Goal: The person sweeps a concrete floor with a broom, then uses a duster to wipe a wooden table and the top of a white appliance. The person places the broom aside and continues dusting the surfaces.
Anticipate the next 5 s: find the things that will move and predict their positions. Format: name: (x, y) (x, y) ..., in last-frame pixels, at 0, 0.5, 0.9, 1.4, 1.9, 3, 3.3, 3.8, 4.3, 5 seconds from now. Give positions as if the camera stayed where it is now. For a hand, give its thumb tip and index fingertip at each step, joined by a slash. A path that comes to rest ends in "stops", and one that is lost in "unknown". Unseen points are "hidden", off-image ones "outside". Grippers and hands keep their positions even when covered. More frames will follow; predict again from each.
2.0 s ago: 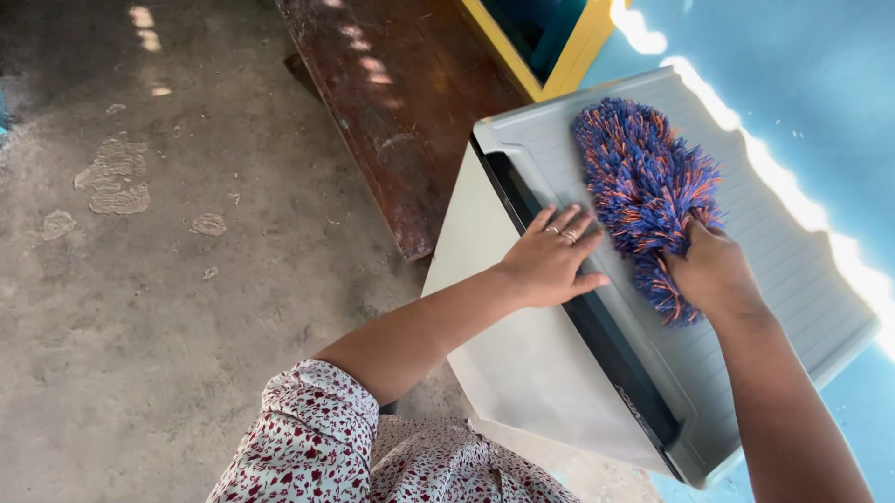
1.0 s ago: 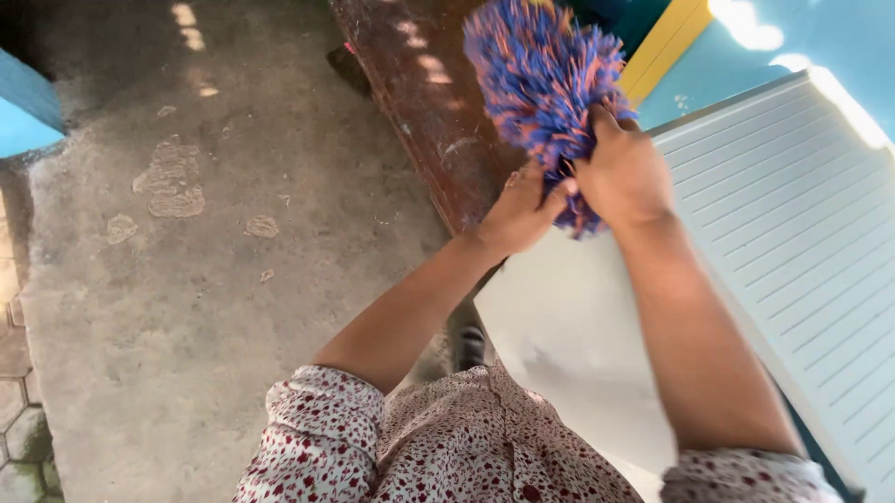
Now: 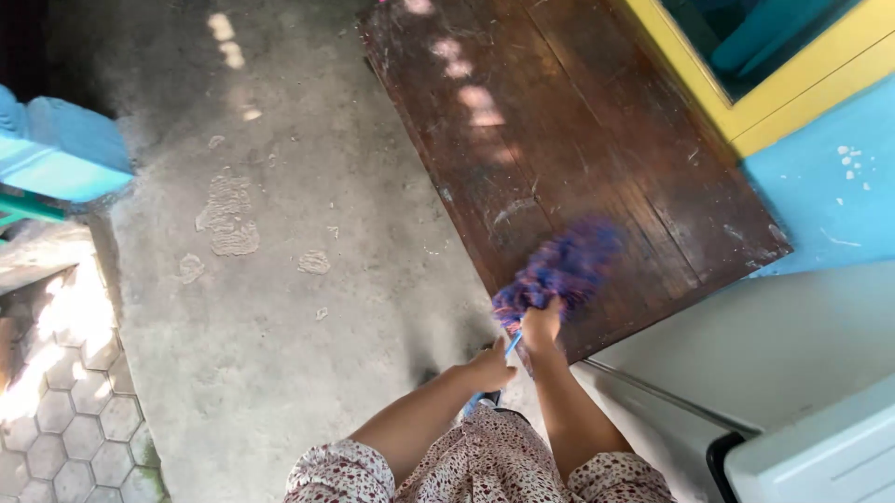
blue and orange yarn duster: (552, 279) (531, 276) (538, 291) (505, 298) (499, 279) (540, 242) (562, 213) (614, 205) (643, 215) (689, 216)
left hand: (518, 374)/(503, 340) (466, 376)/(464, 377) (436, 359)/(437, 348) (389, 303)/(387, 305) (383, 303)/(382, 306) (428, 274)/(429, 271) (463, 229)/(466, 228) (502, 182)/(511, 165) (499, 181)/(520, 164) (504, 197)/(519, 168)
right hand: (537, 311)/(550, 295) (509, 303)/(520, 293) (505, 307)/(521, 303) (467, 295)/(483, 306) (459, 272)/(472, 284) (495, 250)/(513, 250) (527, 232)/(537, 233) (578, 224)/(599, 231) (598, 224)/(624, 233) (657, 227)/(674, 232)

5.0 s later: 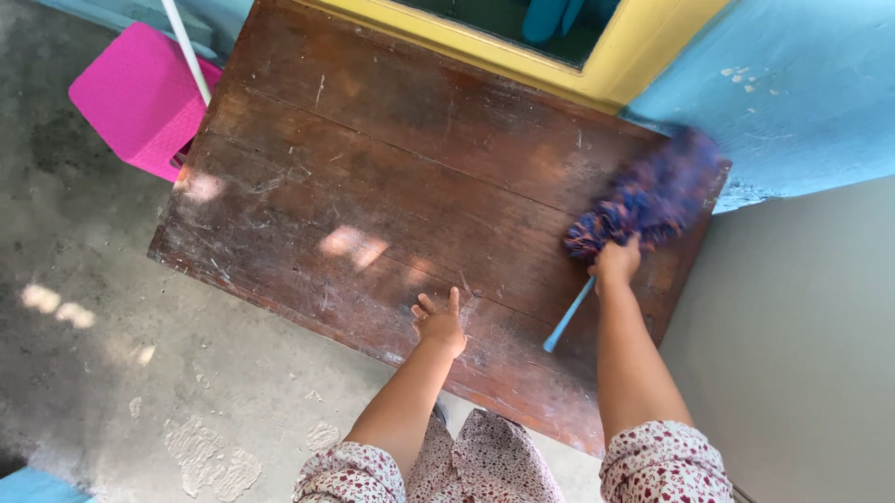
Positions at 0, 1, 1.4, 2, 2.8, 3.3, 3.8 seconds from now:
blue and orange yarn duster: (636, 208) (504, 207) (527, 224) (456, 273) (444, 271) (433, 272) (416, 279)
left hand: (464, 337)/(451, 291) (464, 335)/(453, 291) (456, 334)/(449, 299) (428, 351)/(416, 316) (415, 355)/(406, 324) (390, 339)/(389, 309) (403, 339)/(398, 310)
right hand: (617, 240)/(633, 230) (521, 256)/(527, 230) (529, 277)/(543, 255) (486, 313)/(487, 285) (463, 321)/(464, 290) (457, 321)/(456, 290) (449, 322)/(443, 294)

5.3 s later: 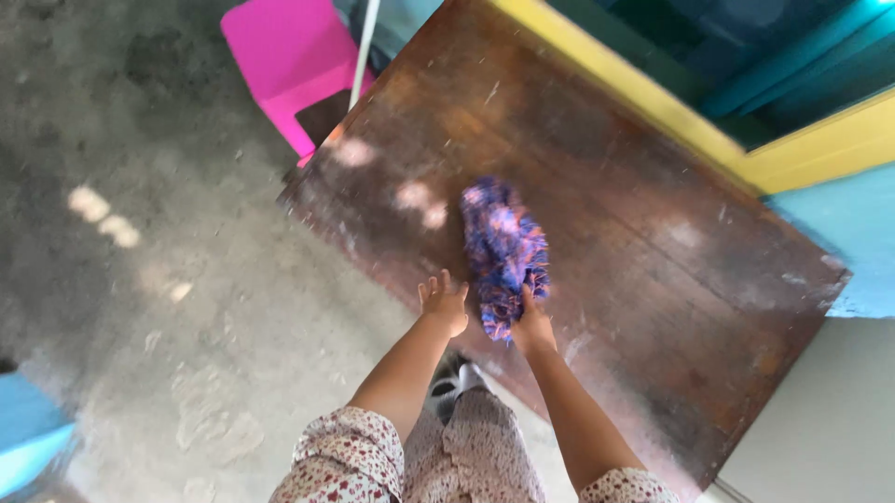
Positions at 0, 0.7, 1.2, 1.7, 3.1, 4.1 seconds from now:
blue and orange yarn duster: (505, 261) (513, 220) (485, 188) (463, 144) (396, 220) (527, 149)
left hand: (464, 313)/(463, 282) (450, 314)/(450, 273) (436, 276)/(427, 231) (433, 267)/(419, 218) (381, 275)/(332, 245) (462, 271)/(454, 225)
right hand: (512, 313)/(524, 285) (512, 273)/(525, 250) (486, 234)/(501, 209) (475, 195)/(480, 167) (428, 262)/(425, 234) (526, 201)/(541, 178)

